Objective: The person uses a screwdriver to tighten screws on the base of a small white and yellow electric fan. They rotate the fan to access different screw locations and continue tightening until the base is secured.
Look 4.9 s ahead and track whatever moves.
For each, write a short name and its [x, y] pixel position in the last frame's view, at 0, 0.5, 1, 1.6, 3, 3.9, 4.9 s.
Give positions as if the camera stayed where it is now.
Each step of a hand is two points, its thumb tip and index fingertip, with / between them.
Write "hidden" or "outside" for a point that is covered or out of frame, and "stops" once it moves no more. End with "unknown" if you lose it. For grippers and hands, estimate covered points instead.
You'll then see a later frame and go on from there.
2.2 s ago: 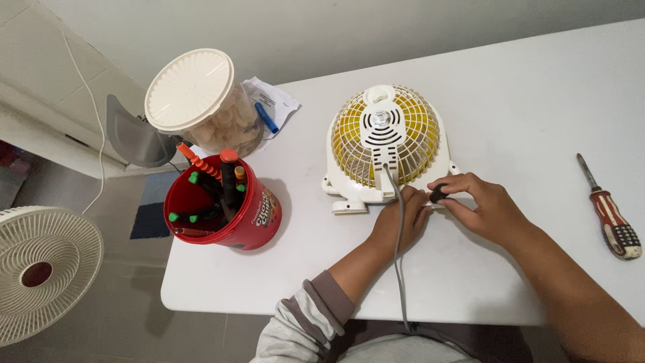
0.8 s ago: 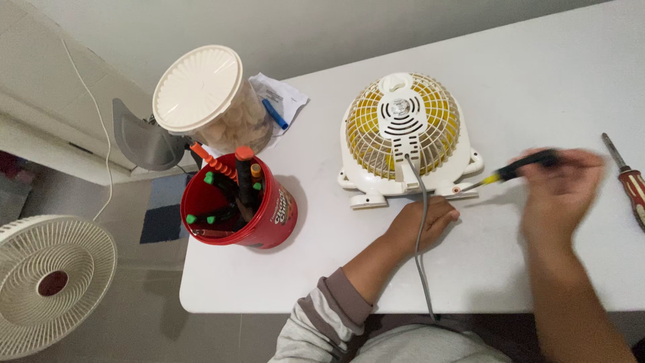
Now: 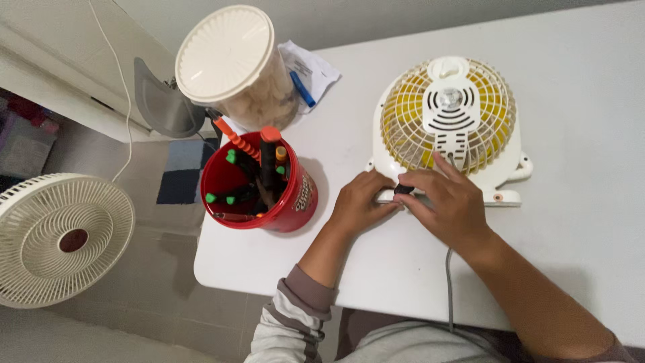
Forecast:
right hand: [395, 200]/[408, 178] [400, 198]/[406, 181] [387, 188]/[413, 186] [396, 200]/[393, 187] [399, 204]/[404, 193] stops

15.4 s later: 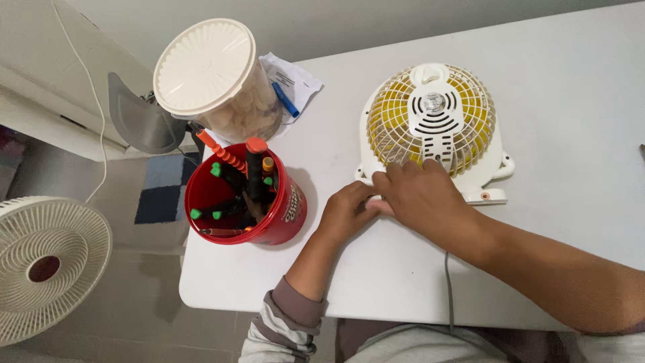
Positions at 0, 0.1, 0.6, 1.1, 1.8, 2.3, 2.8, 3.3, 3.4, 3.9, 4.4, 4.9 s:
small white and yellow electric fan: [431, 132] [430, 132] [432, 132] [431, 133] [433, 134] [432, 132] [436, 144] [436, 145] [437, 146] [442, 138] [438, 144] [440, 144]
left hand: [380, 211]/[378, 193] [382, 211]/[380, 194] [381, 210]/[376, 197] [381, 210]/[378, 193] [383, 211]/[378, 191] [384, 209]/[378, 189] [384, 233]/[386, 214] [381, 232]/[385, 215] [381, 219]/[379, 214] [429, 93]/[437, 78] [433, 99]/[414, 93] [390, 232]/[380, 206]
right hand: [372, 209]/[391, 188] [383, 214]/[373, 189] [375, 204]/[390, 192] [376, 211]/[379, 193] [375, 209]/[378, 186] [378, 205]/[376, 185] [410, 233]/[388, 224] [415, 236]/[395, 222] [409, 232]/[389, 222] [408, 231]/[384, 220] [406, 235]/[384, 219] [412, 233]/[390, 221]

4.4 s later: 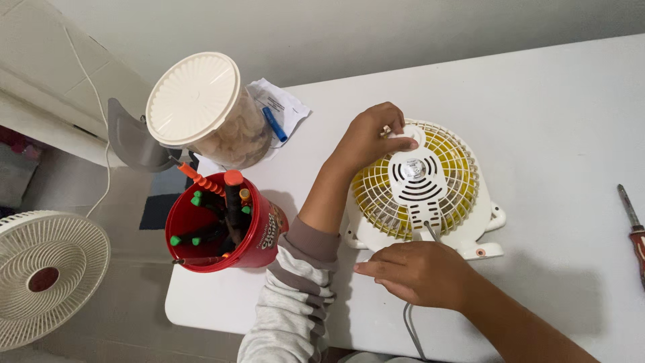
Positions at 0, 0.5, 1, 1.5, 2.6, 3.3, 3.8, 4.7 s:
left hand: [414, 144]/[396, 136] [370, 271]/[361, 244] [373, 269]/[368, 249] [376, 270]/[370, 250] [374, 268]/[369, 248] stops
right hand: [381, 281]/[358, 266] [387, 278]/[365, 267] [369, 277]/[371, 254] [380, 272]/[384, 249] [378, 277]/[379, 256] [386, 279]/[384, 264] [382, 277]/[388, 268] [364, 264]/[384, 254]

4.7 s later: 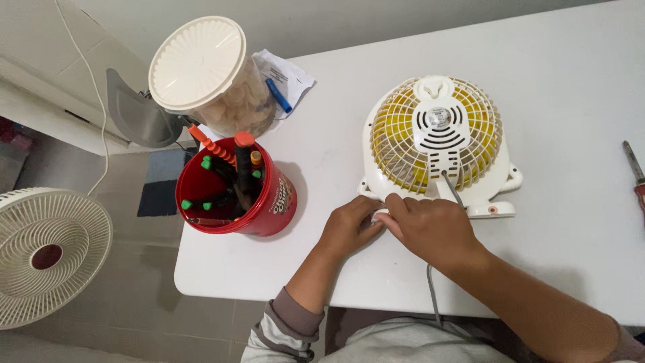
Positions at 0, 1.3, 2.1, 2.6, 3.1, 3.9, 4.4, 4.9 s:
black screwdriver with yellow collar: hidden hidden [400, 221] [406, 218] [414, 215] [419, 225] [503, 187] [552, 129]
left hand: [384, 224]/[382, 205] [388, 227]/[383, 207] [386, 226]/[382, 207] [387, 226]/[383, 208] [389, 227]/[382, 205] [385, 230]/[379, 231] [382, 231]/[378, 235] [472, 230]/[466, 187]
right hand: [380, 218]/[399, 208] [397, 232]/[390, 220] [390, 230]/[394, 213] [380, 212]/[409, 212] [391, 213]/[420, 212] [421, 231]/[432, 215] [517, 188]/[535, 171] [558, 117]/[572, 106]

